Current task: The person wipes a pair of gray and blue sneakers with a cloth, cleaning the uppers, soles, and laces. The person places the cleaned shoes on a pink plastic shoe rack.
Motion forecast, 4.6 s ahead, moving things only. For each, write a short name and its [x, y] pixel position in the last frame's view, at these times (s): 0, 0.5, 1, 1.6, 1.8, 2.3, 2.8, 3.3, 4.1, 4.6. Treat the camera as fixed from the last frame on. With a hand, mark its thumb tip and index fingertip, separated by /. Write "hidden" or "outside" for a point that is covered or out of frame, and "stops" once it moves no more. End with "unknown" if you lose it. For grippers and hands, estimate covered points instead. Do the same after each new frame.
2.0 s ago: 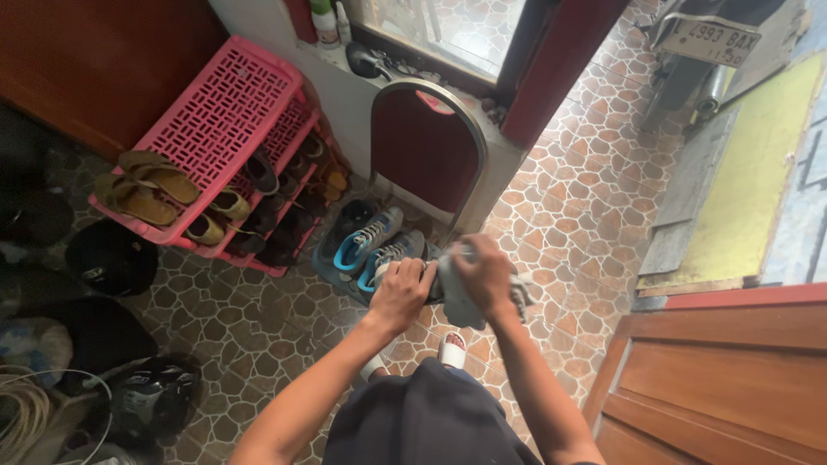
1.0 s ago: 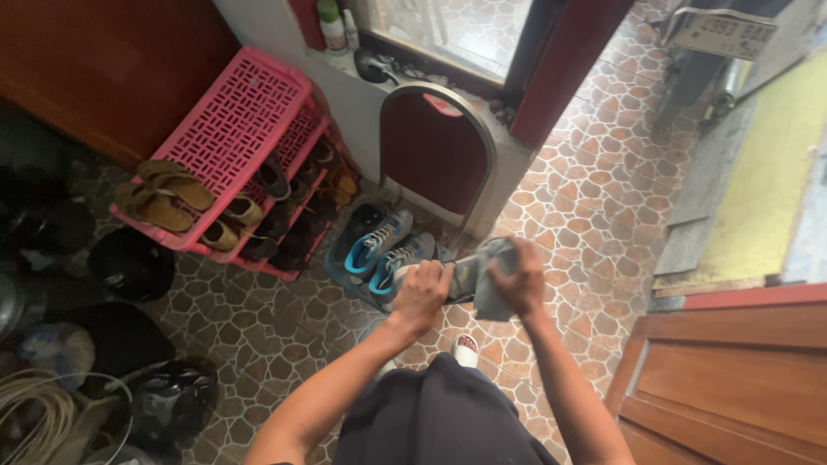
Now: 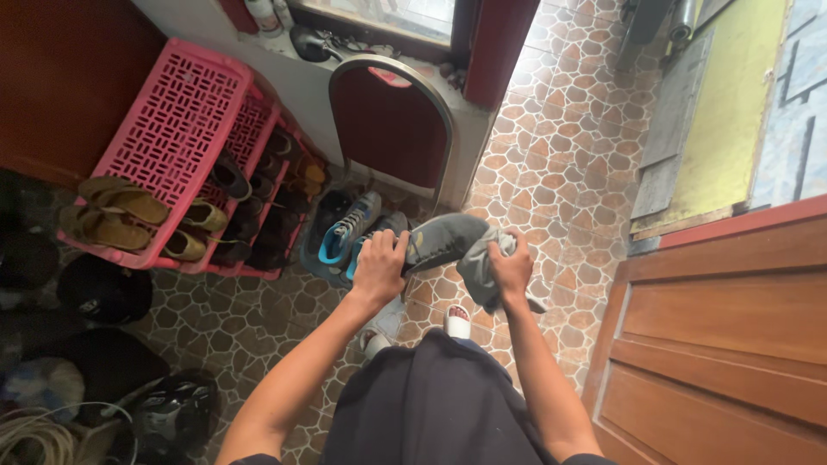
dark gray sneaker with yellow logo: [432, 245] [437, 248] [437, 251] [424, 245] [424, 242] [430, 269] [423, 251] [426, 245] [490, 259] [498, 266]
gray cloth: [485, 271] [459, 287] [473, 256] [462, 269] [459, 282] [459, 276] [437, 281] [457, 261] [506, 295] [551, 269]
left hand: [395, 272]/[405, 234] [435, 278]/[422, 253] [443, 260]/[444, 269] [427, 242]/[433, 258] [436, 249]/[378, 234] [436, 278]/[424, 243] [415, 258]/[413, 233] [427, 249]/[416, 231] [489, 252]/[501, 266] [495, 257]/[506, 269]
right hand: [491, 243]/[505, 232] [465, 257]/[468, 243] [471, 249]/[481, 231] [451, 276]/[471, 253] [449, 280]/[465, 259] [461, 266]/[470, 247] [436, 280]/[438, 260] [449, 261]/[456, 243] [504, 280]/[510, 266] [508, 264]/[514, 249]

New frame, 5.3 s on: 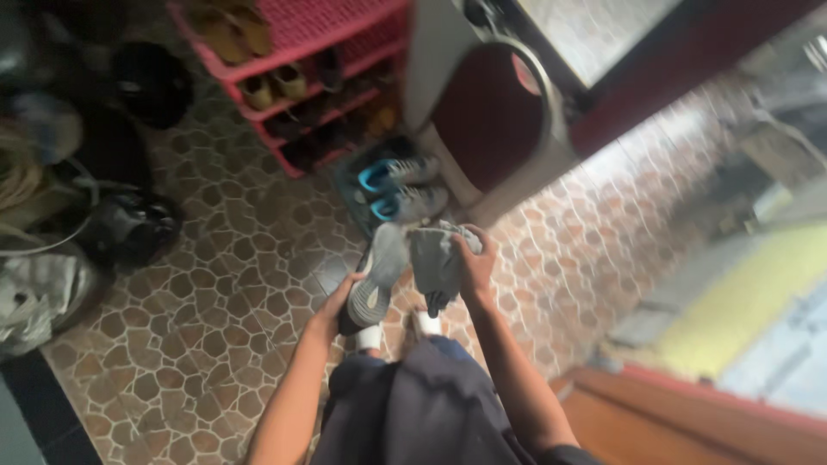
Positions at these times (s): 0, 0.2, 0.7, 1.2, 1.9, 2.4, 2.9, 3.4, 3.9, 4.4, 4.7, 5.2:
dark gray sneaker with yellow logo: [375, 276] [368, 292] [441, 286] [464, 322] [469, 310] [593, 292] [589, 298] [588, 317] [596, 331] [583, 311] [583, 318] [577, 317]
gray cloth: [438, 264] [427, 247] [488, 290] [488, 319] [522, 356] [608, 279] [643, 290] [621, 272] [601, 285] [599, 296] [596, 317] [589, 302]
left hand: [364, 273]/[378, 283] [370, 284]/[369, 276] [426, 292]/[440, 292] [451, 320]/[452, 307] [460, 328]/[479, 314] [595, 303]/[570, 281] [600, 307]/[566, 290] [584, 310]/[582, 298] [602, 317]/[575, 291] [591, 311]/[568, 292] [591, 319]/[567, 299] [587, 325]/[557, 300]
right hand: [452, 236]/[460, 228] [446, 226]/[450, 214] [476, 317]/[482, 277] [478, 322]/[476, 296] [532, 363]/[514, 343] [598, 281]/[595, 259] [636, 269]/[629, 255] [654, 246]/[642, 228] [605, 310]/[614, 268] [614, 318]/[602, 289] [608, 322]/[594, 297] [592, 299]/[580, 273]

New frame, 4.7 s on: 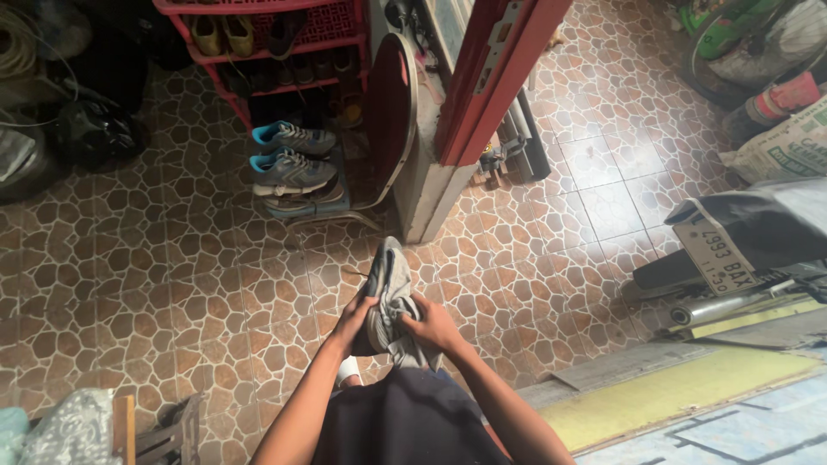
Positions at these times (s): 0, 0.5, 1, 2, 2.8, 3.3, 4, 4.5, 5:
dark gray sneaker with yellow logo: [379, 300] [373, 297] [359, 303] [321, 291] [314, 269] [345, 264] [394, 287] [391, 282] [367, 274]
gray cloth: [401, 310] [401, 294] [390, 310] [351, 292] [356, 306] [377, 304] [442, 247] [418, 295] [396, 311]
left hand: [375, 298]/[378, 281] [371, 302]/[369, 278] [351, 309]/[346, 283] [324, 305]/[320, 287] [316, 281]/[303, 257] [344, 280]/[328, 255] [392, 297]/[384, 257] [391, 294]/[385, 265] [369, 289]/[358, 261]
right hand: [404, 316]/[413, 294] [401, 289]/[406, 265] [385, 299]/[390, 279] [353, 282]/[355, 266] [357, 299]/[358, 284] [377, 301]/[380, 281] [441, 256]/[444, 247] [415, 287]/[421, 273] [392, 310]/[397, 287]

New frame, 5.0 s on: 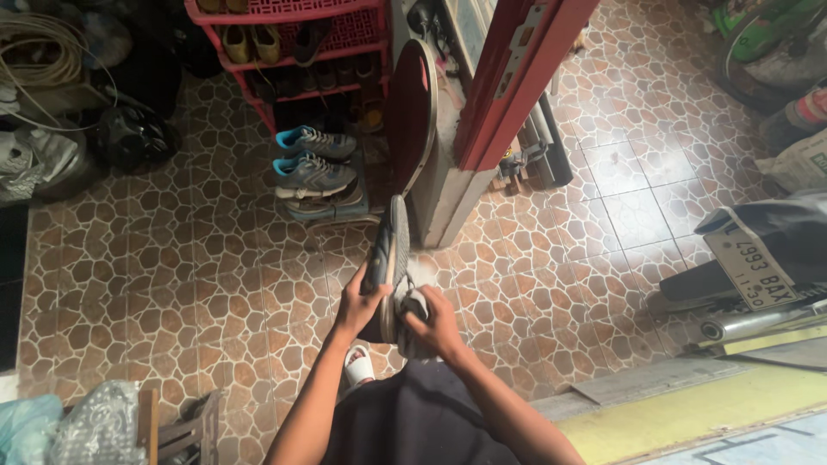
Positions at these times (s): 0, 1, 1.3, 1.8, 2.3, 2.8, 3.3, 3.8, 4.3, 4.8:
dark gray sneaker with yellow logo: [386, 270] [386, 256] [429, 279] [413, 276] [407, 284] [420, 266] [419, 269] [410, 280] [387, 287] [417, 287]
gray cloth: [415, 307] [419, 268] [460, 259] [435, 284] [448, 287] [455, 265] [468, 265] [462, 277] [431, 310] [429, 336]
left hand: [389, 285]/[379, 257] [387, 275]/[380, 258] [429, 302]/[416, 263] [410, 279]/[404, 251] [405, 286]/[403, 259] [403, 303]/[407, 241] [401, 310]/[408, 255] [389, 319]/[394, 269] [393, 306]/[372, 264] [416, 307]/[404, 262]
right hand: [410, 307]/[416, 284] [409, 290]/[419, 273] [461, 231]/[464, 232] [441, 264]/[444, 259] [426, 289]/[441, 270] [428, 287]/[439, 280] [431, 285]/[446, 274] [431, 281]/[445, 277] [428, 284]/[438, 285] [418, 293]/[423, 305]

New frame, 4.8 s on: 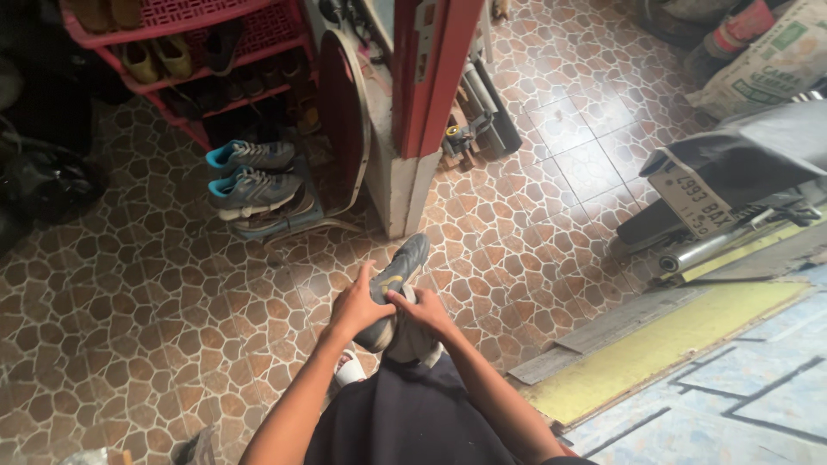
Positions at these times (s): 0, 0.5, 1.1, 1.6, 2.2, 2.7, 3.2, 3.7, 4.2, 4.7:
dark gray sneaker with yellow logo: [392, 287] [394, 279] [413, 301] [395, 304] [380, 313] [368, 320] [368, 312] [396, 302] [369, 295] [360, 289]
gray cloth: [413, 333] [414, 323] [425, 345] [466, 307] [428, 284] [429, 289] [418, 298] [433, 289] [409, 290] [404, 294]
left hand: [395, 308]/[373, 265] [370, 281]/[373, 271] [421, 334]/[410, 309] [391, 295]/[392, 303] [404, 304]/[411, 303] [404, 302]/[406, 303] [403, 306]/[403, 298] [395, 292]/[396, 296] [393, 288]/[398, 284] [394, 286]/[395, 289]
right hand: [394, 293]/[402, 303] [403, 286]/[402, 285] [433, 289]/[414, 291] [478, 274]/[477, 277] [423, 315]/[433, 273] [422, 317]/[429, 261] [412, 325]/[416, 288] [423, 291]/[431, 270] [399, 324]/[402, 273] [393, 315]/[397, 283]

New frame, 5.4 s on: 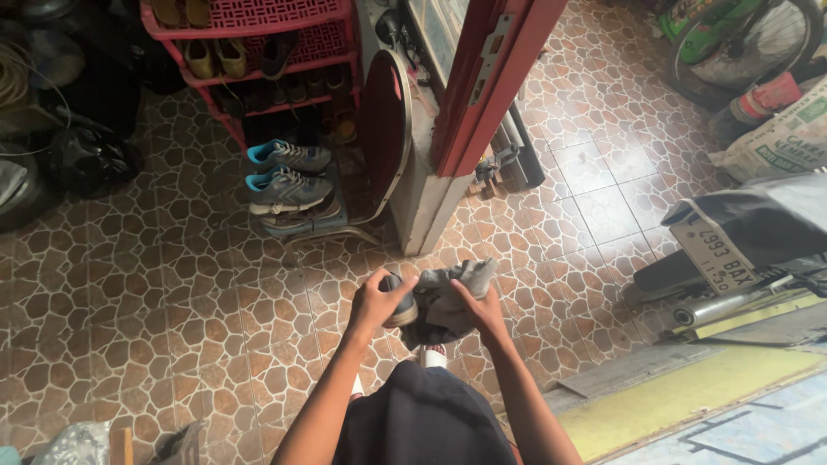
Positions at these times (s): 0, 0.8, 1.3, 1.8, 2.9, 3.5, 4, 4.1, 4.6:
dark gray sneaker with yellow logo: [398, 300] [400, 296] [403, 300] [419, 283] [413, 289] [410, 273] [389, 266] [384, 267] [366, 262]
gray cloth: [447, 300] [422, 321] [424, 332] [452, 309] [440, 295] [433, 306] [424, 318] [423, 309] [400, 300]
left hand: [413, 280]/[393, 286] [403, 263]/[394, 280] [410, 270]/[400, 278] [417, 277]/[408, 269] [418, 289]/[405, 278] [410, 282]/[390, 285] [389, 269]/[371, 271] [387, 272]/[370, 271] [369, 272]/[352, 278]
right hand: [456, 283]/[458, 279] [416, 305]/[421, 301] [421, 323]/[427, 314] [444, 305]/[464, 267] [443, 283]/[452, 273] [446, 285]/[451, 266] [427, 307]/[431, 292] [433, 295]/[443, 280] [399, 304]/[401, 287]

